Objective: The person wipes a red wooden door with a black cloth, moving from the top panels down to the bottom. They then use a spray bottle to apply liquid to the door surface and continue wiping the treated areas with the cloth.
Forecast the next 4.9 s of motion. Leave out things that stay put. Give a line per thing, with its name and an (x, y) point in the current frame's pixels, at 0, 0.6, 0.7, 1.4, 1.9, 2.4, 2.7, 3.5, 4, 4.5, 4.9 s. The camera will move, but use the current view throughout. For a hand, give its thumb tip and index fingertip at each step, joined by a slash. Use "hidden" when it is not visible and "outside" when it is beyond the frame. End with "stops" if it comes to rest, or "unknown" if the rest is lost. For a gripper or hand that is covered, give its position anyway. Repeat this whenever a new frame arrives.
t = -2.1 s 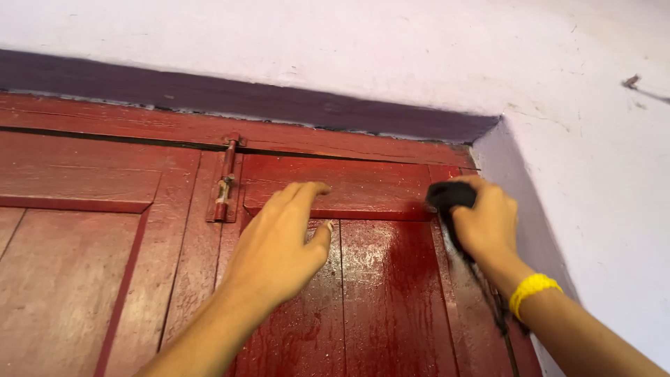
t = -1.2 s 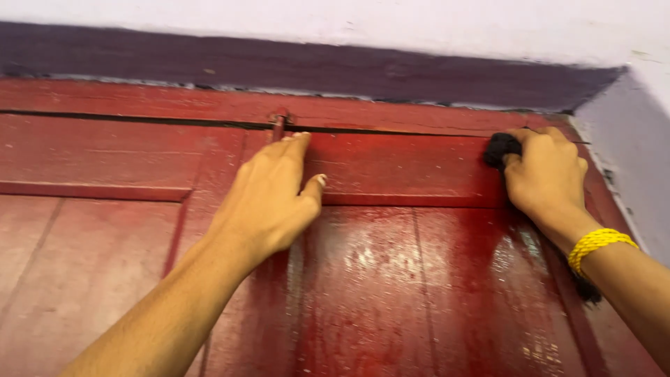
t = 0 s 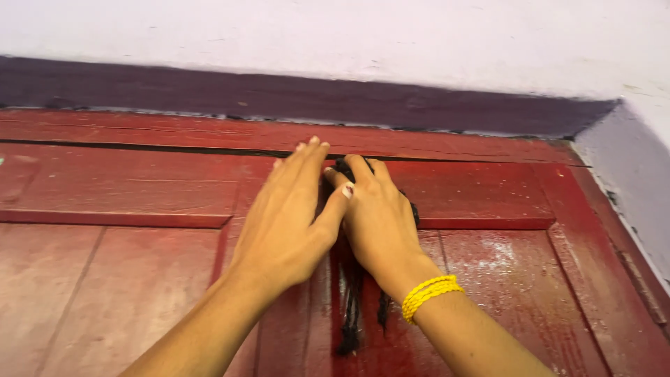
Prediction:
black cloth: (345, 172) (481, 172) (508, 169) (565, 212) (486, 224) (336, 236) (334, 253) (348, 252) (352, 368) (353, 288) (346, 265)
left hand: (340, 188)/(318, 140) (449, 187)/(410, 157) (445, 194)/(403, 172) (381, 223)/(344, 178) (318, 265)/(288, 208) (315, 272)/(300, 221) (313, 280)/(296, 231) (318, 298)/(302, 255) (298, 287)/(299, 260) (288, 293)/(302, 252) (287, 297)/(301, 261)
right hand: (348, 201)/(331, 170) (504, 191)/(480, 154) (530, 185)/(507, 150) (592, 230)/(565, 194) (505, 234)/(485, 202) (348, 250)/(330, 209) (354, 289)/(333, 247) (367, 265)/(346, 232) outside/(345, 339) (363, 291)/(350, 262) (360, 266)/(345, 241)

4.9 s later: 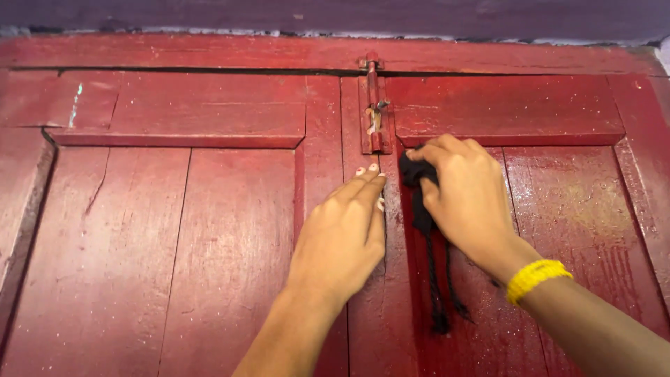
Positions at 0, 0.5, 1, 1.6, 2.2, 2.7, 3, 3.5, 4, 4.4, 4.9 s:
black cloth: (417, 180) (438, 251) (395, 232) (391, 208) (371, 258) (365, 219) (375, 320) (343, 174) (316, 270) (331, 168) (322, 293)
left hand: (372, 206)/(378, 176) (382, 209)/(361, 169) (369, 202)/(362, 174) (362, 187)/(353, 159) (346, 198)/(332, 171) (333, 192)/(334, 170) (342, 191)/(333, 168) (308, 191)/(310, 176) (282, 184)/(301, 168) (286, 188)/(302, 170) (300, 197)/(299, 178)
right hand: (430, 180)/(416, 157) (451, 251)/(422, 221) (412, 242)/(390, 210) (404, 217)/(386, 187) (403, 271)/(366, 251) (386, 235)/(362, 203) (401, 331)/(363, 308) (363, 173)/(341, 156) (346, 281)/(309, 257) (346, 176)/(325, 148) (351, 316)/(318, 294)

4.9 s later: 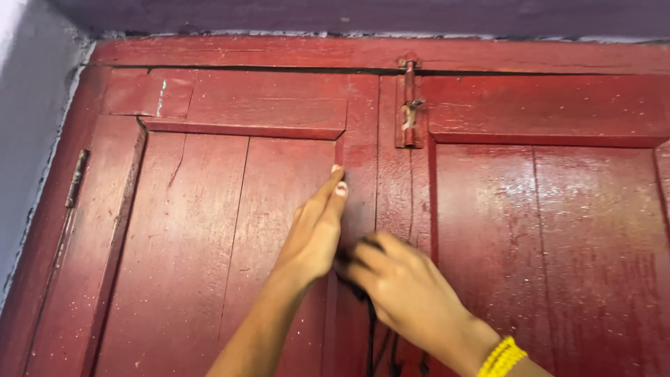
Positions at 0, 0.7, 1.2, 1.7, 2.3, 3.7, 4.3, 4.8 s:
black cloth: (354, 268) (444, 161) (450, 230) (451, 159) (559, 160) (581, 153) (600, 162) (632, 193)
left hand: (339, 185)/(338, 169) (428, 201)/(418, 162) (437, 198)/(425, 155) (441, 195)/(427, 151) (456, 188)/(439, 146) (442, 193)/(431, 143) (443, 201)/(431, 150) (450, 207)/(433, 151)
right hand: (377, 290)/(350, 269) (455, 169)/(443, 143) (464, 243)/(447, 213) (468, 163)/(452, 143) (574, 168)/(563, 141) (585, 159)/(588, 136) (627, 171)/(603, 143) (654, 199)/(640, 177)

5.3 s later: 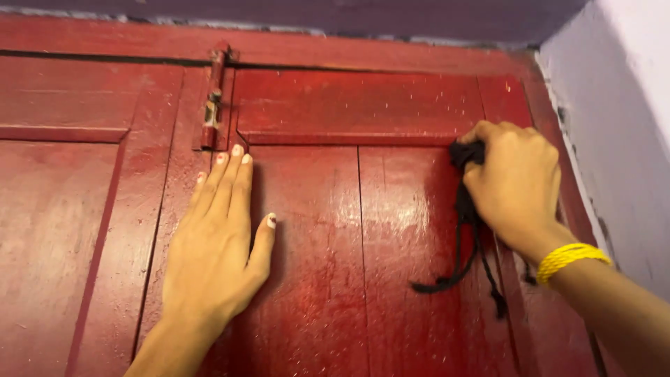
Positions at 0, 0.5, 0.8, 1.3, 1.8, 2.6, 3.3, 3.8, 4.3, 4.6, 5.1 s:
black cloth: (466, 159) (476, 253) (464, 168) (436, 258) (440, 166) (402, 170) (367, 196) (315, 264) (333, 196) (306, 253) (379, 200)
left hand: (267, 216)/(239, 158) (268, 218)/(235, 160) (270, 221)/(236, 160) (271, 222)/(237, 163) (268, 222)/(237, 162) (271, 221)/(239, 164) (269, 253)/(237, 196) (272, 261)/(240, 202) (271, 257)/(236, 202) (277, 261)/(230, 200) (257, 277)/(221, 207)
right hand: (478, 159)/(468, 141) (488, 272)/(470, 237) (471, 171)/(460, 146) (436, 273)/(429, 241) (440, 169)/(439, 152) (404, 180)/(398, 161) (374, 203)/(361, 186) (332, 276)/(309, 254) (341, 206)/(329, 187) (322, 268)/(299, 246) (386, 204)/(379, 186)

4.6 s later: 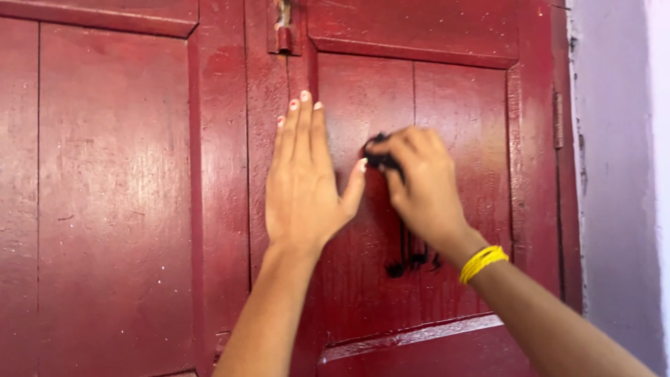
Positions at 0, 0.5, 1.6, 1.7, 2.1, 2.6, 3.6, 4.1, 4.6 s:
black cloth: (379, 155) (430, 113) (371, 150) (367, 170) (455, 106) (386, 77) (390, 121) (382, 147) (392, 163)
left hand: (356, 161)/(312, 105) (340, 174)/(303, 112) (321, 173)/(282, 93) (315, 163)/(279, 93) (312, 145)/(280, 64) (318, 140)/(281, 77) (304, 231)/(295, 105) (296, 235)/(293, 104) (290, 237)/(294, 115)
right hand: (390, 168)/(376, 149) (435, 117)/(433, 100) (384, 166)/(369, 143) (378, 189)/(363, 166) (459, 113)/(456, 92) (389, 86)/(390, 61) (403, 134)/(384, 116) (392, 162)/(379, 142) (414, 178)/(389, 163)

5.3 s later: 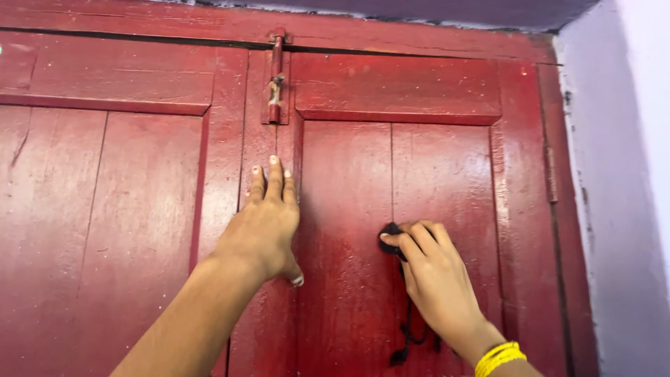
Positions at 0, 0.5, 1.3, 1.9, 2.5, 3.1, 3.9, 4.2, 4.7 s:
black cloth: (393, 241) (428, 157) (453, 170) (456, 220) (463, 187) (472, 153) (478, 208) (477, 192) (476, 153)
left hand: (292, 287)/(284, 174) (285, 279)/(286, 168) (268, 274)/(289, 168) (309, 265)/(306, 156) (373, 268)/(353, 168) (397, 224)/(368, 147) (397, 218)/(368, 149) (369, 227)/(365, 152) (389, 227)/(367, 150)
right hand: (408, 263)/(388, 237) (436, 168)/(425, 150) (459, 181)/(445, 165) (468, 231)/(449, 215) (472, 201)/(458, 183) (479, 163)/(466, 148) (481, 221)/(475, 199) (485, 203)/(477, 185) (484, 162)/(477, 145)

